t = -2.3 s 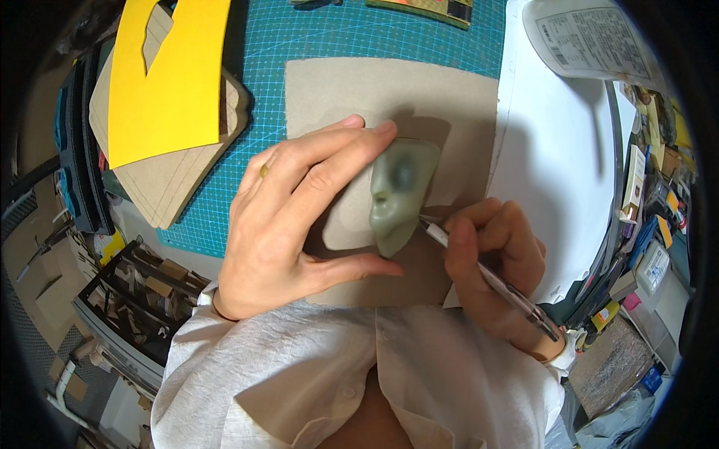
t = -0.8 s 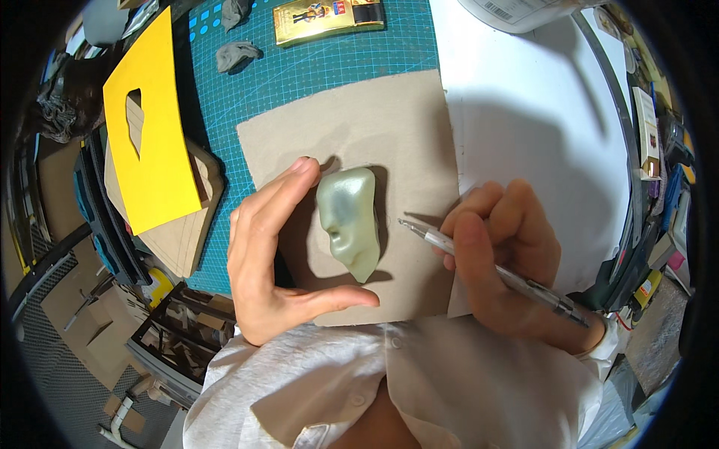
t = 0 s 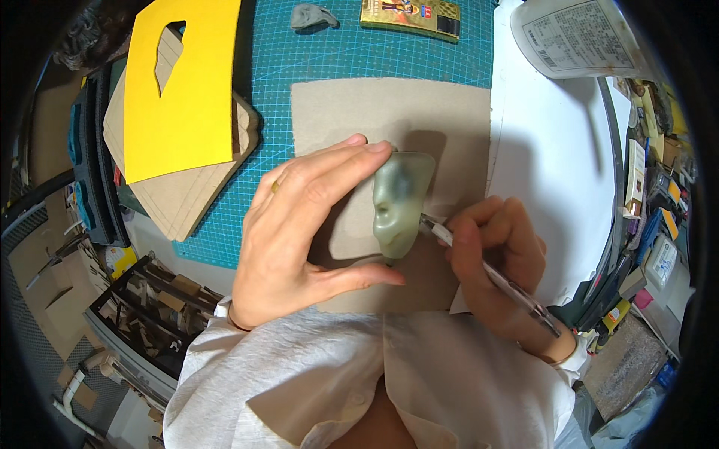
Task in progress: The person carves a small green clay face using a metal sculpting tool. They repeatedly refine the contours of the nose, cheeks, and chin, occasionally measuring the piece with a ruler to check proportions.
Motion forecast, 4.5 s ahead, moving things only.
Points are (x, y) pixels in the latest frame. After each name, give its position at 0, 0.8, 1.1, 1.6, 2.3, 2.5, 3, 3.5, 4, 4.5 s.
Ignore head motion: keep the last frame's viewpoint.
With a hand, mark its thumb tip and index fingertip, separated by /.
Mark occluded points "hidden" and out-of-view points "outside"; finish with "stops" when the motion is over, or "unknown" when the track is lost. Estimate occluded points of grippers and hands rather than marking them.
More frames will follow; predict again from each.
silver mechanical pencil: (492, 274) (492, 280) (495, 281) (494, 283) (478, 358) (477, 346) (511, 307) (532, 258) (521, 260) (501, 276)
right hand: (449, 226)/(476, 249) (445, 231)/(476, 254) (446, 232)/(478, 255) (444, 233)/(478, 258) (418, 354)/(468, 349) (432, 341)/(476, 336) (498, 292)/(523, 283) (532, 219)/(522, 224) (484, 213)/(504, 232) (459, 232)/(485, 249)

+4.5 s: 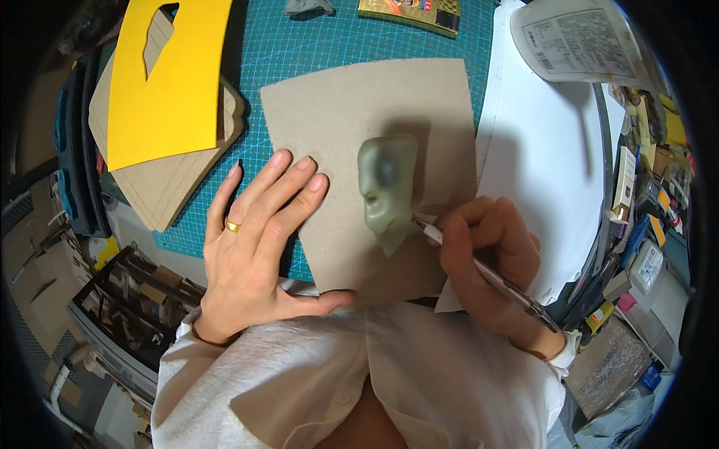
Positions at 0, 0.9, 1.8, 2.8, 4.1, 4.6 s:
silver mechanical pencil: (488, 273) (486, 278) (486, 280) (486, 282) stops
right hand: (445, 228)/(471, 246) (435, 227)/(466, 253) (435, 229)/(465, 255) (434, 233)/(465, 257) stops

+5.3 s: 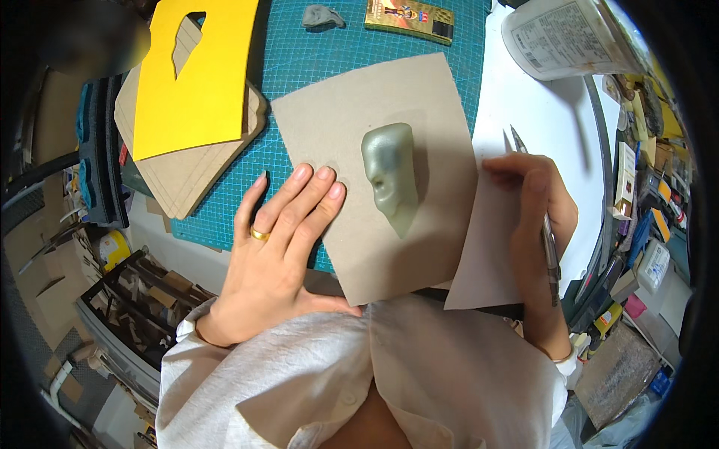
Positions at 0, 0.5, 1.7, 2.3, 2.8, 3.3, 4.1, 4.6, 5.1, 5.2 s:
silver mechanical pencil: (543, 213) (515, 211) (496, 265) (496, 267) (497, 269) (497, 267) (498, 271) (510, 253) (523, 233) (538, 232)
plain grey-brown cardboard sheet: (382, 178) (370, 175) (370, 164) stops
left hand: (355, 309)/(337, 187) (369, 321)/(338, 206) (383, 294)/(341, 208) (383, 294)/(342, 210) (384, 294)/(341, 210) (384, 294)/(339, 210) (384, 293)/(340, 213) (385, 295)/(342, 212) (352, 279)/(326, 186) (340, 256)/(308, 154)
right hand: (531, 161)/(499, 165) (475, 211)/(481, 166) (444, 214)/(473, 241) stops

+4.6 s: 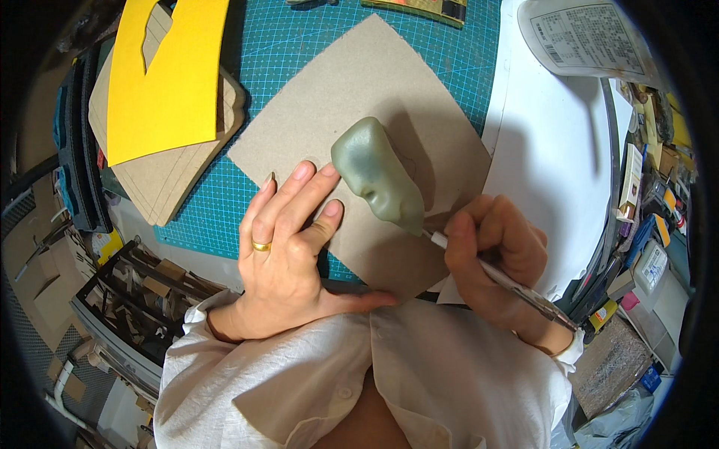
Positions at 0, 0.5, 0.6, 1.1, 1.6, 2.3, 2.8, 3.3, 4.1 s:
silver mechanical pencil: (517, 263) (532, 244) (548, 243) (534, 204) (483, 273) (480, 188) (495, 167) (521, 176) (497, 203)
plain grey-brown cardboard sheet: (366, 159) (366, 159) (372, 159) (375, 177) (365, 178) (358, 170) (376, 165) (386, 164) (386, 164)
green face-like jade piece: (377, 176) (377, 176) (375, 170) (370, 177) (357, 182) (379, 194) (386, 205) (387, 215) (387, 215)
left hand: (381, 294)/(336, 213) (347, 282)/(317, 185) (333, 258)/(295, 151) (323, 257)/(292, 161) (316, 265)/(283, 210) (378, 298)/(373, 266) (373, 317)/(393, 303) (365, 276)/(337, 142) (372, 286)/(336, 144)

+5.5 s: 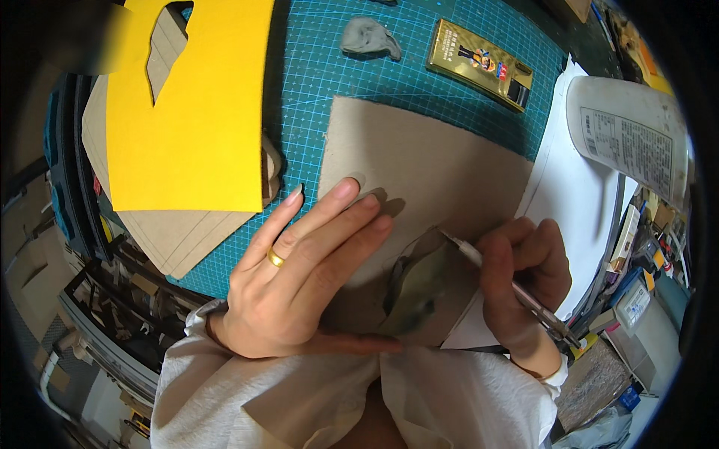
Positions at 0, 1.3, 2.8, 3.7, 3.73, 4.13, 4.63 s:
left hand: (382, 342)/(369, 225) (384, 345)/(363, 218) (379, 335)/(368, 215) (383, 321)/(376, 207) unknown
right hand: (479, 245)/(507, 270) (473, 243)/(502, 267) (469, 239)/(494, 266) stops

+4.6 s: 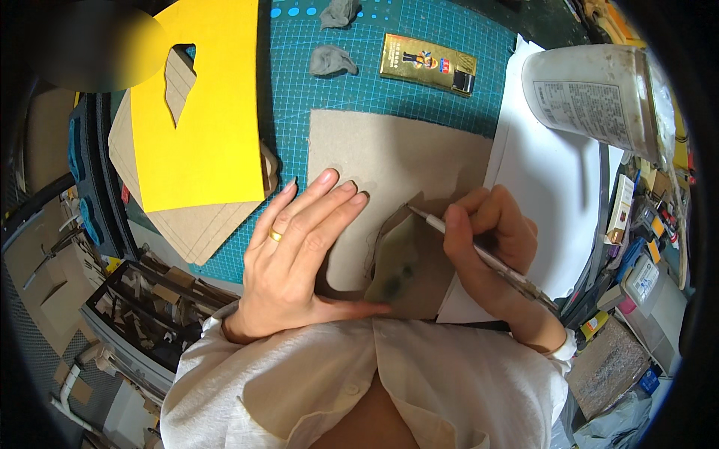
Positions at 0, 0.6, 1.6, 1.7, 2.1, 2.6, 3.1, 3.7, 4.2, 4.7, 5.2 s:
silver mechanical pencil: (485, 257) (485, 257) (488, 256) (488, 256) (491, 259) (494, 262) (496, 264) (496, 265) (511, 274) (482, 273) (484, 274)
right hand: (442, 213)/(468, 234) (443, 216)/(468, 237) (447, 216)/(476, 237) (447, 216)/(476, 237) (448, 216)/(478, 240) (450, 218)/(479, 243) (452, 218)/(481, 244) (452, 216)/(478, 243) (475, 226)/(502, 250) (444, 229)/(472, 253) (444, 231)/(471, 255)

